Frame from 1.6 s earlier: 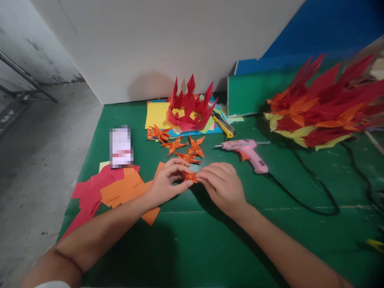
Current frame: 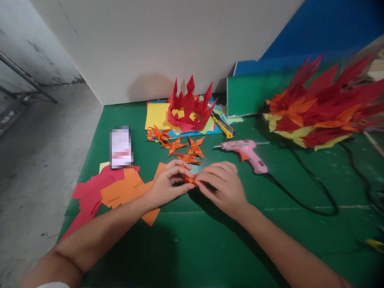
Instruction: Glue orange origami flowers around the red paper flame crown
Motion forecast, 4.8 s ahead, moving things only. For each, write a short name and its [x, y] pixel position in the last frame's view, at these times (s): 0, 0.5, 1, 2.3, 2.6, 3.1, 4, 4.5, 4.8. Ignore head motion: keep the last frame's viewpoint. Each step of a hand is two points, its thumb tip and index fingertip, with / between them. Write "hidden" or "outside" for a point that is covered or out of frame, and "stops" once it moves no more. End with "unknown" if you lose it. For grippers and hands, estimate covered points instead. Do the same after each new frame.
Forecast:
pink hot glue gun: [246, 151] [246, 151] [246, 151] [243, 150] [247, 147] [232, 153] [229, 158] [228, 158] [224, 156]
orange origami flower: [191, 180] [188, 187] [187, 187] [184, 173] [183, 172] [186, 172] [187, 174] [191, 172] [190, 170]
left hand: [196, 186]/[193, 179] [198, 191]/[192, 183] [195, 185]/[192, 185] [181, 172]/[181, 174] [180, 170]/[179, 171] [183, 170]/[182, 172] [183, 170]/[182, 170] stops
right hand: [197, 178]/[197, 181] [198, 182]/[195, 185] [199, 177]/[197, 182] [239, 158]/[245, 156] [247, 152]/[249, 153] [220, 164]/[231, 161] [220, 164]/[238, 173] [219, 164]/[238, 173] [217, 164]/[234, 171]

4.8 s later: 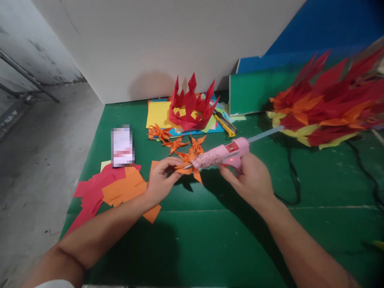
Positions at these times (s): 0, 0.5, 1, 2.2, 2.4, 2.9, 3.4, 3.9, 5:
pink hot glue gun: [227, 154] [217, 151] [216, 151] [224, 149] [216, 153] [246, 139] [246, 146] [252, 149] [252, 149]
orange origami flower: [192, 169] [190, 165] [188, 164] [188, 163] [189, 165] [182, 163] [186, 168] [194, 178] [191, 174]
left hand: [184, 169]/[181, 167] [179, 166]/[178, 164] [178, 165]/[176, 161] [177, 165]/[176, 163] [178, 166]/[177, 163] [175, 165]/[170, 166] [182, 171]/[177, 170] [190, 179]/[186, 178] [184, 178]/[180, 181]
right hand: [219, 163]/[237, 170] [217, 161]/[223, 167] [216, 161]/[222, 166] [222, 161]/[229, 166] [215, 163]/[224, 169] [244, 145]/[252, 148] [241, 148]/[243, 148] [210, 172]/[207, 175] [202, 181]/[200, 169]

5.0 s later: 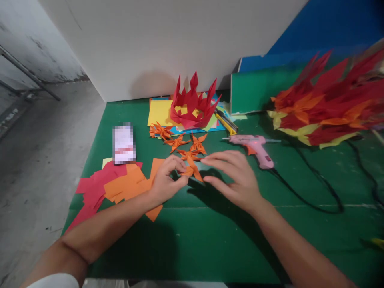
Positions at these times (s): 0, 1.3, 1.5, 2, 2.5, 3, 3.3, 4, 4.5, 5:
pink hot glue gun: [253, 146] [253, 146] [253, 146] [253, 146] [253, 146] [253, 146] [253, 146] [251, 144] [251, 143] [243, 140]
orange origami flower: [193, 170] [212, 138] stops
orange origami flower: [198, 144] [198, 144] [198, 144] [198, 144] [198, 144] [189, 154] [185, 163] [188, 170] [185, 168] [189, 168]
orange origami flower: [176, 142] [176, 142] [176, 142] [176, 142] [176, 142] [166, 148] stops
orange origami flower: [190, 155] [190, 155] [190, 155] [178, 161] [160, 158] [150, 158] stops
left hand: [186, 174]/[183, 176] [195, 180]/[195, 162] [196, 180]/[192, 162] [194, 183]/[198, 177] [186, 173]/[186, 154] [190, 171]/[183, 149] [188, 167]/[184, 157] [195, 173]/[186, 165] [190, 168]/[182, 162] [191, 171]/[187, 163]
right hand: [204, 176]/[202, 164] [220, 163]/[214, 158] [228, 193]/[223, 196] [209, 161]/[201, 154] [223, 164]/[215, 169] [211, 167]/[198, 159] [209, 177]/[192, 170] [247, 147]/[255, 157] [255, 150]/[255, 155] [231, 152]/[246, 152]

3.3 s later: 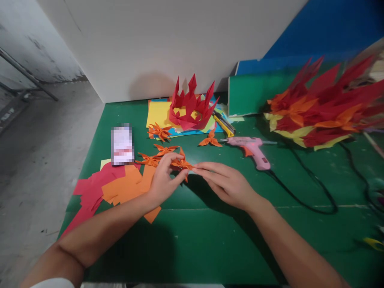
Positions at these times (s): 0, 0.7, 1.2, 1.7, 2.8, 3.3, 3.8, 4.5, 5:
pink hot glue gun: [250, 147] [248, 146] [248, 145] [240, 142] [228, 155] [233, 153] [238, 152] [252, 141] [251, 142]
orange origami flower: [183, 165] [186, 172] stops
left hand: [186, 169]/[183, 159] [193, 175]/[184, 167] [189, 170]/[181, 164] [190, 173]/[186, 164] [189, 173]/[187, 165] [188, 174]/[188, 165] [188, 174]/[187, 166] [187, 174]/[187, 164] [188, 174]/[185, 163]
right hand: [207, 179]/[190, 172] [244, 149]/[252, 159] [252, 152]/[251, 157] [228, 154]/[242, 154] [223, 157]/[242, 167] [226, 156]/[245, 168] [229, 155]/[249, 167] [242, 149]/[255, 158] [252, 145]/[258, 153]

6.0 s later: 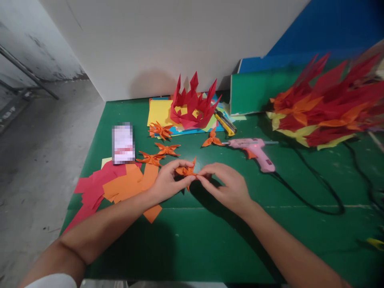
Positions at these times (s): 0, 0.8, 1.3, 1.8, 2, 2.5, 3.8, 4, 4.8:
orange origami flower: [188, 172] [192, 178] [192, 175] [192, 181] [192, 182] [194, 178] [193, 173] stops
left hand: [194, 176]/[191, 167] [198, 187]/[196, 173] [198, 183]/[198, 172] [195, 179]/[193, 176] [196, 180]/[193, 178] [201, 188]/[197, 172] [196, 175]/[193, 168] stops
right hand: [199, 175]/[200, 178] [201, 178]/[200, 179] [201, 175]/[201, 178] [198, 174]/[198, 177] [200, 176]/[197, 178] [201, 173]/[200, 176] [200, 174]/[200, 171] [201, 174]/[200, 173] [205, 170]/[203, 174]

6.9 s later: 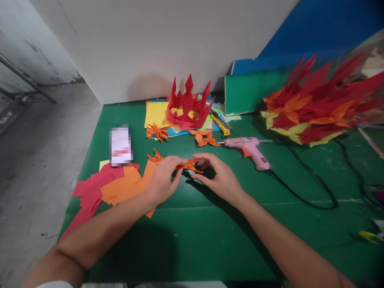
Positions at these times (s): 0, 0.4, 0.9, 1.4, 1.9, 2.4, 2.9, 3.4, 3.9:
pink hot glue gun: [247, 148] [247, 148] [247, 148] [247, 148] [246, 147] [254, 138] [228, 153] [228, 155] [233, 154]
orange origami flower: [190, 166] [188, 168] [190, 171] [188, 172] [180, 170] [185, 166] stops
left hand: [179, 169]/[187, 163] [177, 169]/[183, 161] [184, 174]/[189, 168] [189, 174]/[187, 170] [181, 168]/[176, 164] [186, 169]/[181, 159] [186, 170]/[184, 160] stops
right hand: [192, 173]/[194, 158] [197, 171]/[193, 165] [198, 169]/[196, 172] [199, 171]/[197, 169] [250, 157]/[252, 154] [251, 154]/[250, 145] [217, 162]/[231, 164] [222, 163]/[238, 171] [230, 161]/[245, 171]

